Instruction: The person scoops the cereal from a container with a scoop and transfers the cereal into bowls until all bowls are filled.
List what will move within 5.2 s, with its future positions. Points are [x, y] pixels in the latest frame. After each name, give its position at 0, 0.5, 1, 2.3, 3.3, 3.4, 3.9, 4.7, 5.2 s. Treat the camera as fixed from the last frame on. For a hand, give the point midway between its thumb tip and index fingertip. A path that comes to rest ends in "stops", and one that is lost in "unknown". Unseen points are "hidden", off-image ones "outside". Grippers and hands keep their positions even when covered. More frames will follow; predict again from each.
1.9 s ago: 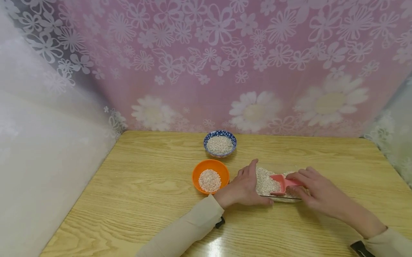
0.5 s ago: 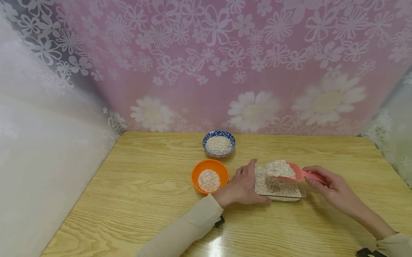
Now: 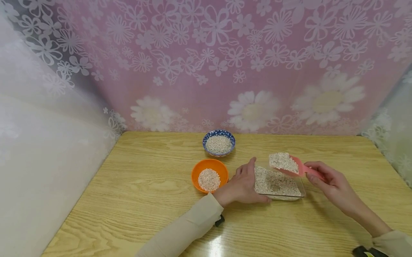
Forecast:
pink plastic scoop: [294, 166] [293, 165] [289, 163] [248, 163] [223, 168] [222, 168] [226, 166] [227, 164] [235, 162]
left hand: [268, 177] [267, 171] [229, 166] [214, 173] [215, 173] [216, 174] [214, 173] [214, 173] [214, 169]
right hand: [308, 171] [306, 170] [302, 168] [261, 166] [235, 167] [233, 166] [237, 165] [237, 163] [249, 163]

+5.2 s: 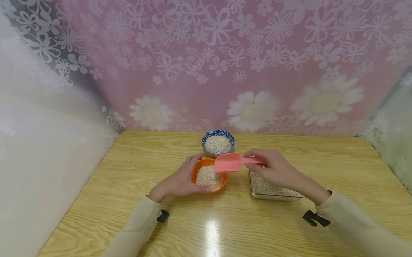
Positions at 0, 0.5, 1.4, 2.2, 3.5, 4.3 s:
pink plastic scoop: [235, 162] [254, 165] [292, 170] [294, 173] [277, 176] [284, 176]
left hand: [213, 169] [225, 166] [259, 170] [268, 176] stops
right hand: [248, 163] [268, 166] [306, 172] [307, 173] [289, 177] [297, 176]

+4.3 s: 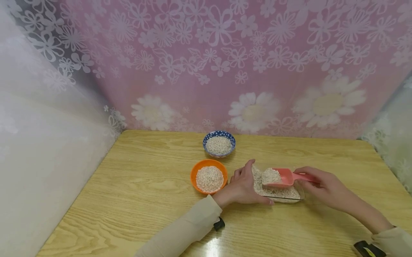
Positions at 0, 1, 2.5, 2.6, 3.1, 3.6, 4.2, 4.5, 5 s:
pink plastic scoop: [285, 178] [294, 166] [258, 162] [254, 163] [236, 166] [225, 167] [222, 165] [226, 164] [242, 161]
left hand: [269, 178] [268, 177] [218, 169] [216, 169] [213, 174] [216, 176] [214, 175] stops
right hand: [298, 178] [310, 170] [273, 165] [269, 165] [250, 167] [236, 165] [234, 165] [238, 163] [258, 162]

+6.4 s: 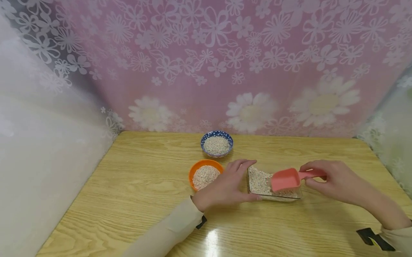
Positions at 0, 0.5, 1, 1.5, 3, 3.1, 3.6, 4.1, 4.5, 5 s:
pink plastic scoop: [292, 178] [295, 181] [294, 184] [276, 186] [290, 165] [289, 165] [273, 161] [249, 162] [230, 166] [222, 167]
left hand: [263, 177] [268, 178] [268, 180] [267, 180] [242, 168] [232, 167] [211, 173] stops
right hand: [306, 176] [304, 178] [301, 182] [288, 185] [305, 169] [303, 167] [289, 162] [263, 162] [242, 165] [230, 166]

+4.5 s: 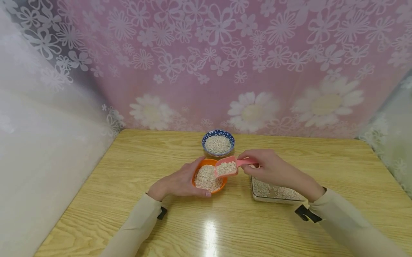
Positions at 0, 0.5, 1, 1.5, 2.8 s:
pink plastic scoop: [232, 166] [224, 166] [225, 166] [228, 164] [295, 178]
right hand: [244, 165] [232, 166] [237, 166] [241, 164] [310, 177]

